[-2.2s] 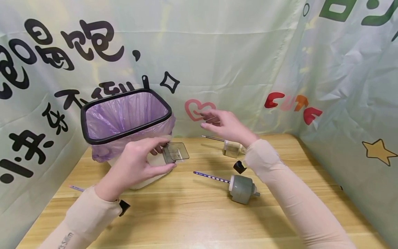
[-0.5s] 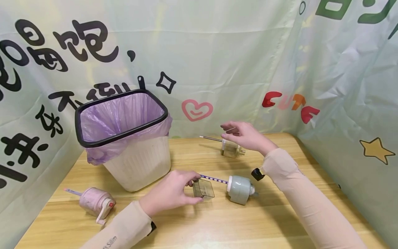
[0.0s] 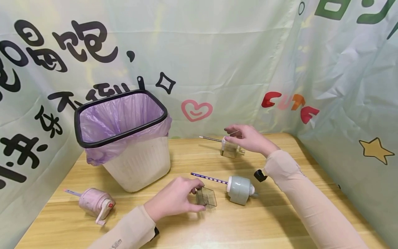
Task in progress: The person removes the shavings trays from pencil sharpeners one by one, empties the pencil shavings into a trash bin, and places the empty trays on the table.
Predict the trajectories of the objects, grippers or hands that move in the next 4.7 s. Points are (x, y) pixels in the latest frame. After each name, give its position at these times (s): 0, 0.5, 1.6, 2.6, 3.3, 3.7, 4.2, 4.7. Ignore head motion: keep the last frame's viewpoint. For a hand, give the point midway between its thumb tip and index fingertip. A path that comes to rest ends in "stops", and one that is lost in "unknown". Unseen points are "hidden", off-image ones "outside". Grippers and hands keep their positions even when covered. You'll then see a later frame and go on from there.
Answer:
gray transparent shavings tray: (206, 197) (207, 204) (207, 206) (208, 207) (208, 211) stops
left hand: (207, 200) (207, 206) (204, 211) (206, 212) (201, 201) (198, 194) (195, 187) (196, 183)
right hand: (228, 134) (232, 135) (233, 138) (234, 146) (235, 146) (236, 145) (239, 141) (239, 147)

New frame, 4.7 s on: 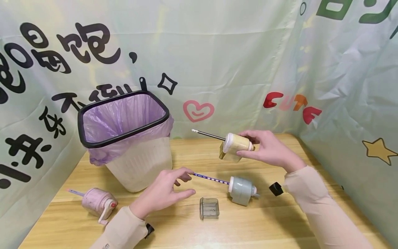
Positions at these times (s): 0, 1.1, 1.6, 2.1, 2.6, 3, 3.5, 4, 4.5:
yellow pencil sharpener with black pencil: (237, 146) (233, 184) (226, 193) (221, 191) (214, 183) stops
yellow transparent shavings tray: (229, 155) (223, 197) (213, 205) (209, 202) (209, 196) stops
left hand: (197, 184) (211, 195) (218, 202) (215, 201) (209, 192) (208, 193) stops
right hand: (241, 147) (235, 186) (228, 195) (222, 193) (221, 185) stops

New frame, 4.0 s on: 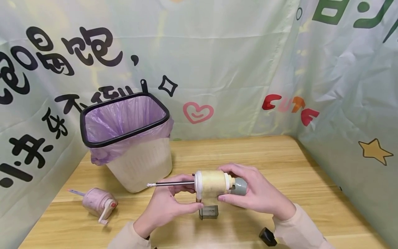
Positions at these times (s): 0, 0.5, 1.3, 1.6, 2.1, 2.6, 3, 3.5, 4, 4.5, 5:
yellow pencil sharpener with black pencil: (211, 185) (213, 184) (214, 184) (215, 183) (215, 183) (215, 183) (215, 183) (215, 183) (215, 181) (216, 181) (218, 179)

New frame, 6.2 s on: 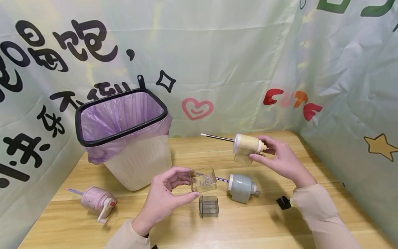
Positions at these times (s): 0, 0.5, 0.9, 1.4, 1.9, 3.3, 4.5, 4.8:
yellow pencil sharpener with black pencil: (247, 147) (251, 150) (250, 155) (249, 157) (249, 158) (248, 159) hidden hidden
yellow transparent shavings tray: (203, 180) (204, 180) (205, 180) (199, 176) (193, 171) (145, 137) (102, 111) (97, 110)
left hand: (199, 185) (199, 185) (200, 185) (195, 182) (188, 176) (138, 143) (95, 116) (90, 114)
right hand: (255, 149) (258, 152) (258, 157) (256, 159) (257, 158) (225, 124) (171, 111) (164, 108)

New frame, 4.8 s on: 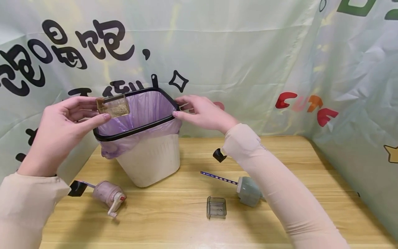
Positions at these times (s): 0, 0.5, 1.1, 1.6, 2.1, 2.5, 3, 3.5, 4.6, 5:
yellow transparent shavings tray: (113, 107) (110, 106) (112, 108) (117, 108) (119, 110) (120, 109) (121, 108) (121, 107) stops
left hand: (107, 110) (103, 108) (108, 109) (114, 110) (116, 111) (117, 110) (118, 109) (117, 107) (120, 105) (121, 105)

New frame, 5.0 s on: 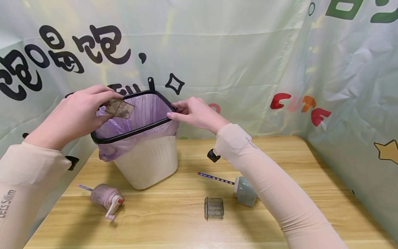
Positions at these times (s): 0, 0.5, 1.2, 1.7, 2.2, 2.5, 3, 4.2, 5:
yellow transparent shavings tray: (120, 108) (121, 110) (121, 111) (121, 106) (121, 107) (121, 108) (121, 109) (175, 125) (198, 144)
left hand: (118, 108) (119, 110) (120, 107) (120, 106) (120, 107) (120, 107) (119, 109) (175, 126) (201, 146)
right hand: (172, 110) (172, 110) (172, 110) (172, 110) (173, 110) (172, 110) (179, 109) (217, 115) (237, 128)

